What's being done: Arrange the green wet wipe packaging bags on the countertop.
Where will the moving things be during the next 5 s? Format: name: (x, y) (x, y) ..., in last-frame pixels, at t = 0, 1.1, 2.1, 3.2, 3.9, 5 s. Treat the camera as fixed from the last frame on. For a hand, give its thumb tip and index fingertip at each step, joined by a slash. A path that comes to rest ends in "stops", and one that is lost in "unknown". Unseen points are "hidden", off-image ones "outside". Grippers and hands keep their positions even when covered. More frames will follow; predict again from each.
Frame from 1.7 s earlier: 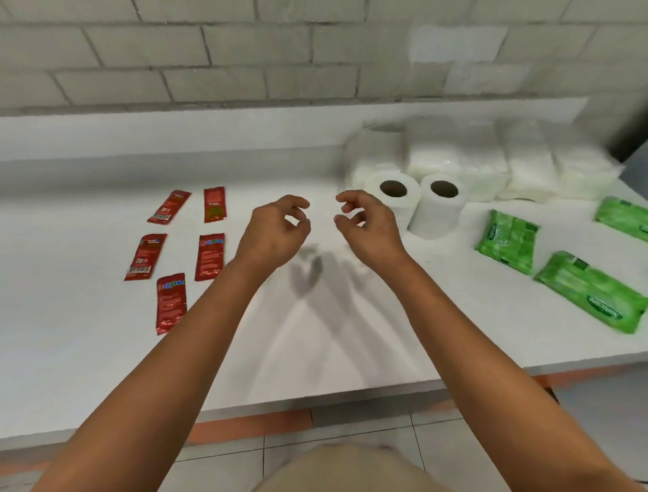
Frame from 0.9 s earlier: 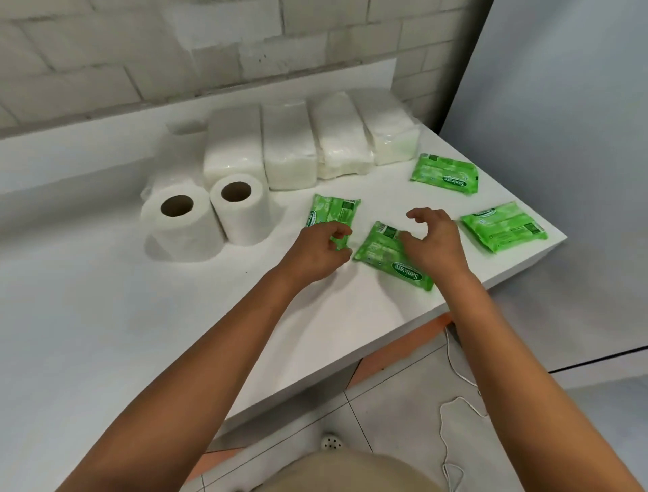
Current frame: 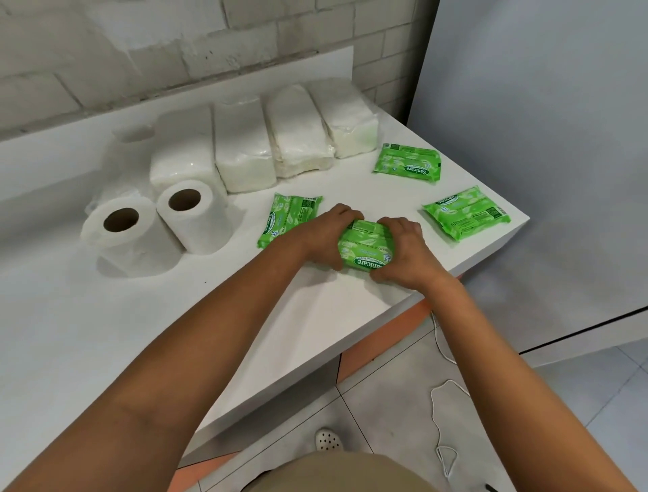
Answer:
green wet wipe pack: (366, 246) outside outside outside outside outside
left hand: (338, 267)/(358, 216) outside outside outside outside outside
right hand: (369, 273)/(377, 220) outside outside outside outside outside

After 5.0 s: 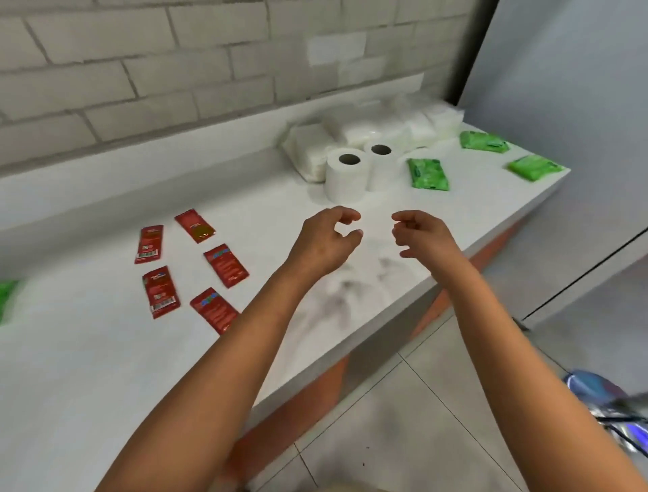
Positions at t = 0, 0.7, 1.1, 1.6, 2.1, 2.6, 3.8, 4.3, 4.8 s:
green wet wipe pack: (428, 173) (428, 173) (428, 173) (428, 173) (429, 179) (435, 175) (301, 235) (193, 281) (99, 302)
left hand: (368, 229)/(367, 215) (461, 198)/(456, 189) (449, 178)/(440, 166) (433, 177)/(414, 169) (436, 183)/(419, 183) (439, 183)/(426, 171) (286, 244)/(290, 234) (166, 294)/(169, 287) (42, 308)/(48, 305)
right hand: (404, 231)/(398, 219) (502, 221)/(498, 212) (482, 184)/(477, 176) (455, 170)/(450, 165) (434, 179)/(430, 162) (443, 176)/(438, 167) (332, 239)/(334, 228) (222, 269)/(231, 257) (116, 286)/(113, 246)

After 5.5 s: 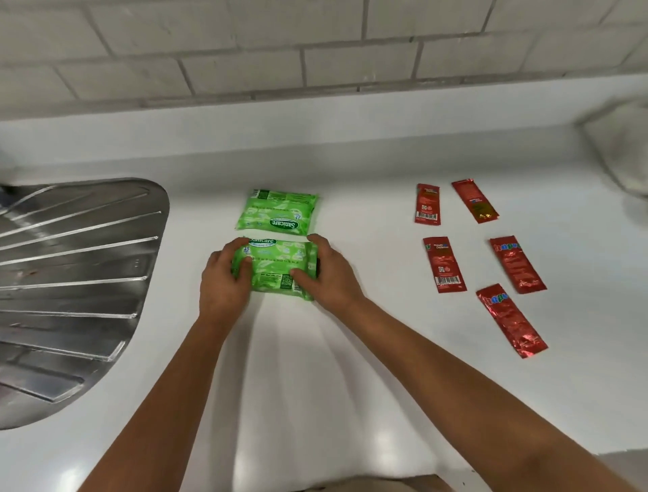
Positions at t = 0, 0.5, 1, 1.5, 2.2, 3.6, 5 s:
green wet wipe pack: (276, 267) (271, 263) (260, 261) stops
left hand: (244, 259)/(245, 239) (231, 258)/(239, 243) (304, 234)/(315, 220) outside outside outside outside
right hand: (290, 272)/(305, 240) (290, 266)/(295, 249) (349, 251)/(344, 236) outside outside outside outside

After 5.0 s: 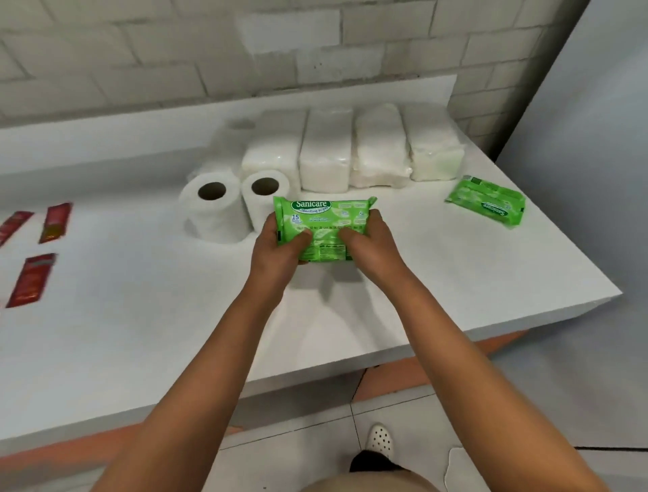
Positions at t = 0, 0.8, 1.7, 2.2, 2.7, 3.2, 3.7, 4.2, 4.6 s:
green wet wipe pack: (323, 228) outside outside outside outside outside outside stops
left hand: (307, 232)/(299, 211) outside outside outside outside outside outside (79, 360)/(99, 336) (251, 317)/(264, 299)
right hand: (342, 229)/(349, 219) outside outside outside outside outside outside (125, 381)/(124, 359) (294, 359)/(287, 342)

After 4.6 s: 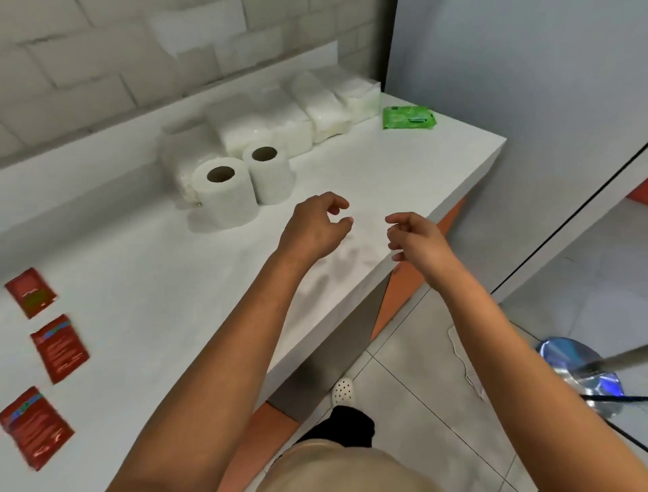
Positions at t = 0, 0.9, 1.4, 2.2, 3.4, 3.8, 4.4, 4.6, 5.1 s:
green wet wipe pack: (409, 118) (409, 118) (404, 119) (380, 109) (58, 447) outside outside outside outside
left hand: (351, 215)/(348, 204) (389, 122)/(380, 116) (403, 116)/(388, 118) (380, 108)/(374, 101) (42, 462)/outside outside outside outside outside
right hand: (391, 232)/(384, 219) (420, 124)/(420, 115) (416, 134)/(411, 106) (397, 130)/(381, 99) (137, 439)/(49, 394) outside outside outside outside

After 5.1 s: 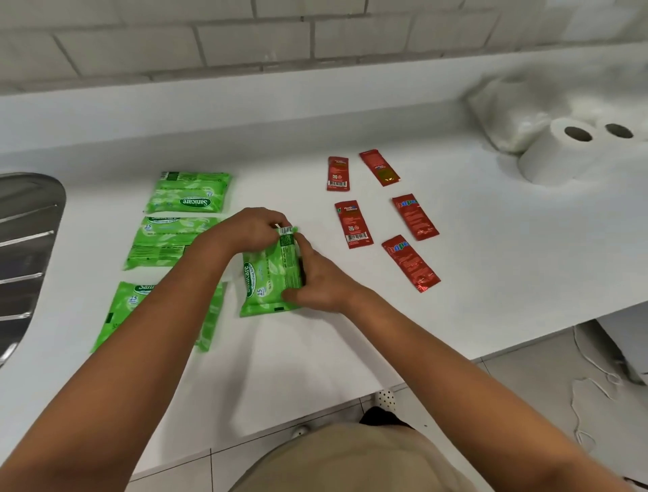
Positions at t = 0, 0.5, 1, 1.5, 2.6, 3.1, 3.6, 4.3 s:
green wet wipe pack: (189, 192) (189, 192) (189, 192) (189, 192) (189, 192) (189, 192) (192, 192) (203, 168)
left hand: (272, 231)/(291, 230) (274, 251)/(274, 223) (273, 253)/(267, 223) (273, 250)/(270, 218) (221, 195)/(216, 180) (173, 176)/(153, 162) (182, 179)/(154, 172) (183, 155)/(171, 142)
right hand: (282, 295)/(289, 233) (285, 290)/(287, 233) (279, 286)/(284, 235) (283, 275)/(285, 236) (259, 202)/(258, 191) (228, 196)/(231, 179) (211, 216)/(216, 170) (229, 193)/(215, 155)

